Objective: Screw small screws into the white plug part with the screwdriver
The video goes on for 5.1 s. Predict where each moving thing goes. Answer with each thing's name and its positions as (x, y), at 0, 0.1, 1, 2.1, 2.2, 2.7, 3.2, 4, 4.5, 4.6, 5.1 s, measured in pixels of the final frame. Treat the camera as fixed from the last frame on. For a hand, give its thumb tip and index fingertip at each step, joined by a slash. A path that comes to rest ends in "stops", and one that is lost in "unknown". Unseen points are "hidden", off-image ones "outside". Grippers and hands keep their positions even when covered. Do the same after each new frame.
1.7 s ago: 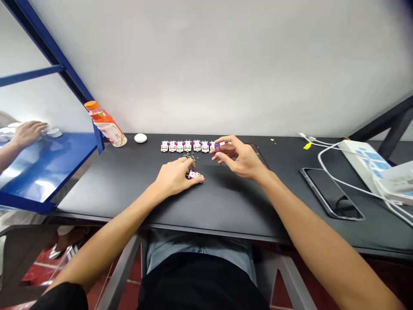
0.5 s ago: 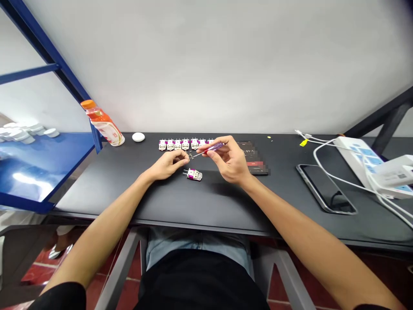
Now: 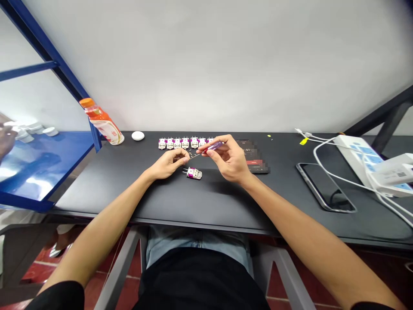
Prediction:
red and purple screwdriver: (208, 149) (208, 149) (203, 155) (199, 158) stops
left hand: (191, 159)/(186, 161) (191, 158)/(186, 161) (199, 174)/(198, 169) (195, 178)/(196, 171) (195, 177)/(197, 171) (197, 177)/(199, 172) (196, 177)/(199, 172) (192, 178)/(191, 170) stops
right hand: (207, 152)/(211, 146) (208, 152)/(210, 146) (202, 160)/(197, 145) (202, 162)/(191, 149) (200, 163)/(193, 152) (201, 160)/(190, 149) (199, 163)/(192, 154) (199, 164)/(192, 155) (199, 167)/(190, 157) stops

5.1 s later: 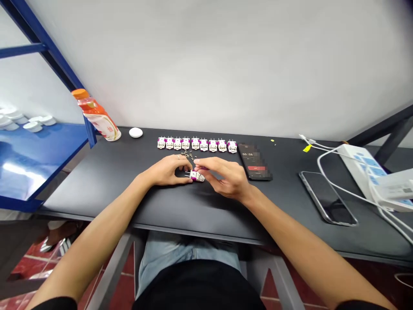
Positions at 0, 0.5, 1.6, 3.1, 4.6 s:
right hand: (201, 172)/(190, 163) (208, 166)/(200, 154) (205, 169)/(196, 156) (204, 170)/(195, 162) (200, 172)/(193, 165)

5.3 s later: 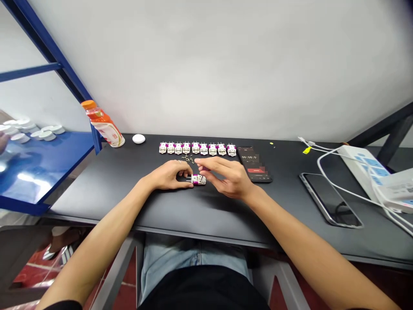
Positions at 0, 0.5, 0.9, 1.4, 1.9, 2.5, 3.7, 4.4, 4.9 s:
red and purple screwdriver: (203, 171) (203, 170) (205, 167) (209, 160) (204, 161) (204, 161) (210, 160) (212, 161) (205, 162)
small metal screw: hidden hidden hidden hidden hidden (190, 162) (193, 163) (203, 173) hidden
left hand: (192, 186)/(189, 179) (192, 185)/(190, 178) (193, 186)/(190, 178) (190, 185)/(188, 176) (183, 164)/(182, 162) (189, 164)/(190, 164) (192, 166)/(195, 166) (201, 177)/(203, 178) (203, 177)/(201, 180)
right hand: (202, 172)/(192, 163) (201, 172)/(193, 166) (200, 169)/(195, 162) (209, 160)/(204, 156) (206, 162)/(202, 158) (208, 164)/(202, 159) (214, 161)/(209, 155) (210, 166)/(211, 148) (203, 167)/(201, 151)

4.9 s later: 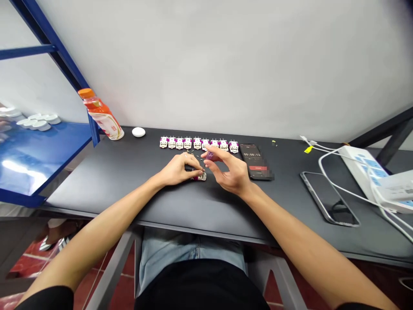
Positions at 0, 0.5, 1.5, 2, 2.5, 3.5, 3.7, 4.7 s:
left hand: (205, 173)/(203, 176) (198, 181)/(203, 172) stops

